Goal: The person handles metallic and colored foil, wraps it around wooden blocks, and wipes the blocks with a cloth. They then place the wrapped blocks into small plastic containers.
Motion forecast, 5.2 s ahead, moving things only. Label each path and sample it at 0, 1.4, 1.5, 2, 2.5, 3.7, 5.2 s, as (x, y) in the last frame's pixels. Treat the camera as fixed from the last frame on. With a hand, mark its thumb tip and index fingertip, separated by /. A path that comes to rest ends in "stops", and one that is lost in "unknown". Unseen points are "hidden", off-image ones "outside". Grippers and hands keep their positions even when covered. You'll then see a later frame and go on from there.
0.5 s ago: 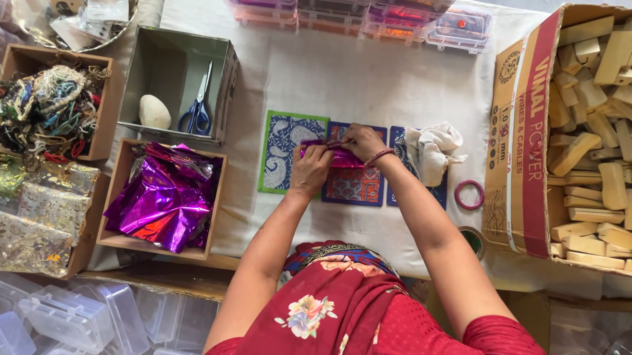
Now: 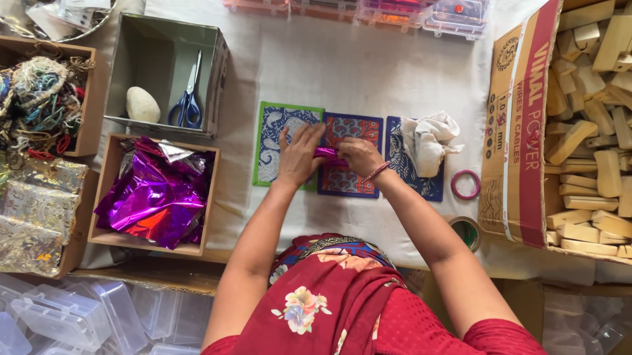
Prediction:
magenta foil-wrapped block: (334, 156) (331, 156) (330, 157) (335, 157) (325, 166) (326, 212) (346, 160)
clear plastic hinged container: (65, 317) (65, 317) (65, 317) (65, 317) (65, 317) (304, 161) (350, 167)
left hand: (323, 157)/(323, 134) (318, 162)/(324, 150) (317, 162)/(323, 150) (241, 178)/(236, 172) (123, 324)/(81, 351) (286, 198)/(260, 163) (339, 163)/(336, 152)
right hand: (341, 155)/(340, 154) (341, 167)/(331, 150) (337, 167)/(332, 145) (343, 163)/(333, 152) (331, 175)/(323, 161) (342, 215)/(326, 196) (357, 166)/(343, 149)

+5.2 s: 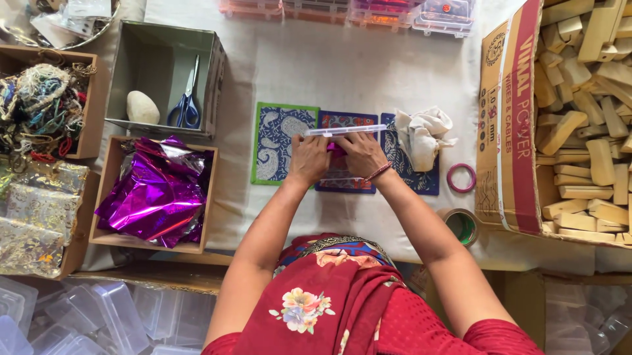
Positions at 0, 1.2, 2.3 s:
left hand: (331, 152)/(328, 141) (315, 152)/(320, 138) (318, 149)/(323, 144)
right hand: (349, 154)/(335, 137) (348, 148)/(361, 141) (337, 160)/(361, 140)

